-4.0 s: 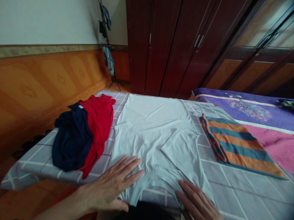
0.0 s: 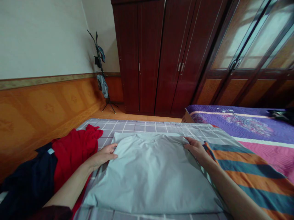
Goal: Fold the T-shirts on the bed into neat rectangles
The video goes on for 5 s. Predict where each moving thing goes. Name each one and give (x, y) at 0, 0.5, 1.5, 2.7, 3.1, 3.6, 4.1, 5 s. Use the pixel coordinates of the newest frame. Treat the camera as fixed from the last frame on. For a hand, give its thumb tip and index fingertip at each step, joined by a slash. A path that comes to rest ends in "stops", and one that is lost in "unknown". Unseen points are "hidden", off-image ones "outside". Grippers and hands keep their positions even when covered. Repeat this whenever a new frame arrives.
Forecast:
light gray T-shirt: (152, 171) (154, 170) (150, 170) (150, 168) (150, 168) (151, 167) (148, 170) (146, 166)
left hand: (121, 156)/(124, 146) (121, 149)/(120, 141) (125, 141)/(124, 141) (114, 137)/(114, 133) (112, 138)/(112, 139) (116, 137)/(117, 134) (120, 140)/(119, 142) (138, 159)/(138, 146)
right hand: (184, 146)/(178, 141) (185, 143)/(186, 138) (179, 143)/(180, 149) (173, 150)/(175, 140) (173, 150)/(174, 141) (183, 144)/(184, 138) (185, 144)/(184, 145) (154, 151)/(154, 146)

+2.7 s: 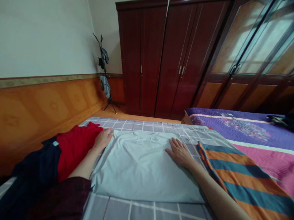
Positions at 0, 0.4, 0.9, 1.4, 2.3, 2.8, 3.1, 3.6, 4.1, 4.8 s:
light gray T-shirt: (146, 165) (145, 166) (146, 165) (144, 167) (140, 164) (139, 162) (138, 163) (145, 164) (150, 166) (151, 166)
left hand: (113, 134)/(113, 131) (111, 136)/(111, 136) (115, 134)/(116, 132) (118, 137)/(118, 139) (135, 155)/(135, 144) (136, 156)/(136, 144) (135, 154)/(134, 142) (118, 149)/(121, 143) (94, 184)/(89, 186) (88, 179)/(91, 171)
right hand: (168, 148)/(170, 140) (168, 149)/(169, 141) (177, 143)/(179, 138) (179, 144)/(179, 145) (150, 149)/(150, 144) (145, 135)/(148, 132) (138, 146)/(140, 138) (145, 197)/(143, 176) stops

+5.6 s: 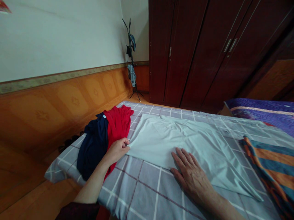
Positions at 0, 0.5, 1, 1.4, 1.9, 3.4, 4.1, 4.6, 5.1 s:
light gray T-shirt: (181, 147) (179, 146) (177, 145) (173, 144) (172, 144) (176, 144) stops
left hand: (129, 147)/(129, 145) (149, 157)/(148, 142) (174, 150)/(172, 137) (173, 150)/(171, 137) (172, 149)/(170, 137) (181, 171)/(183, 148) (182, 176)/(184, 149) (179, 170)/(179, 146) (140, 152)/(139, 137)
right hand: (172, 169)/(171, 154) (177, 168)/(179, 152) (199, 157)/(201, 147) (243, 181)/(248, 187) (252, 191)/(259, 204) (179, 158)/(180, 146) (176, 164)/(180, 147) stops

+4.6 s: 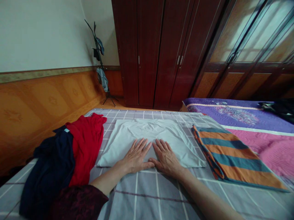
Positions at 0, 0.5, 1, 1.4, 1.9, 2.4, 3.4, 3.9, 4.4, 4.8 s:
left hand: (153, 164)/(151, 143) (116, 159)/(114, 144) (142, 161)/(143, 145) (148, 143)/(147, 130) (147, 140)/(147, 130) (147, 139)/(146, 129) (138, 131)/(137, 124) (142, 135)/(141, 125) (134, 130)/(132, 122) (134, 131)/(130, 122)
right hand: (151, 160)/(153, 144) (151, 159)/(154, 144) (160, 160)/(161, 146) (153, 143)/(151, 134) (152, 138)/(153, 128) (157, 131)/(158, 123) (156, 131)/(158, 125) (155, 132)/(157, 125) (159, 131)/(161, 124) (160, 130)/(163, 123)

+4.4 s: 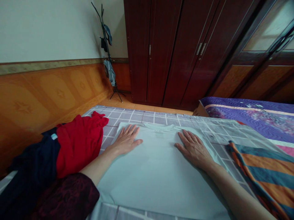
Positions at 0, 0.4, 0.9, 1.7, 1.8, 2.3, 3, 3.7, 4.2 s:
light gray T-shirt: (160, 164) (160, 164) (160, 164) (160, 164) (160, 164) (160, 163) (139, 161) (133, 155) (133, 156)
left hand: (142, 140)/(139, 128) (142, 143)/(136, 127) (140, 140)/(135, 127) (137, 197)/(149, 171) (133, 190)/(144, 166) (130, 173)/(137, 158) (112, 133)/(117, 138) (114, 148)/(116, 135) (115, 151)/(117, 133)
right hand: (176, 145)/(179, 134) (177, 144)/(180, 133) (181, 145)/(184, 135) (234, 188)/(234, 183) (230, 188)/(235, 187) (227, 183)/(231, 188) (147, 148)/(143, 147) (131, 196)/(121, 189) (155, 204)/(146, 201)

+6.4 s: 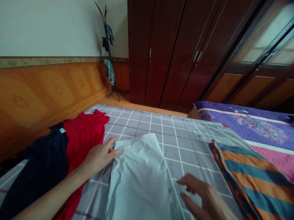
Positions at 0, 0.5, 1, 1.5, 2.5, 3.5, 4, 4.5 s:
light gray T-shirt: (142, 178) (139, 174) (141, 175) (149, 165) (154, 149) stops
left hand: (119, 152)/(119, 143) (121, 146)/(120, 144) (125, 148)/(123, 145) (138, 128)/(135, 126) (126, 150)/(123, 153) (115, 170)/(117, 166) (114, 169)/(113, 169) (115, 163)/(114, 163)
right hand: (178, 178)/(173, 173) (153, 137)/(152, 137) (153, 140)/(157, 142) (166, 127)/(166, 130) (140, 176)/(138, 178) (142, 170)/(141, 174) stops

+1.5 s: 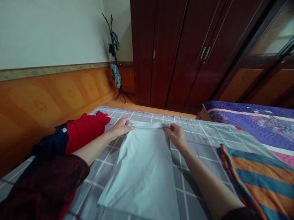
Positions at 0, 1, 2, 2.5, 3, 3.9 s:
light gray T-shirt: (145, 168) (150, 151) (147, 152) stops
left hand: (135, 128)/(133, 126) (122, 150)/(119, 154) (108, 171)/(110, 167) (108, 170)/(106, 170) (108, 164)/(107, 163) (109, 170)/(112, 166)
right hand: (165, 128)/(166, 131) (134, 179)/(131, 181) (136, 173)/(135, 177) (137, 172)/(136, 176) (136, 173)/(136, 176) (132, 176)/(131, 178)

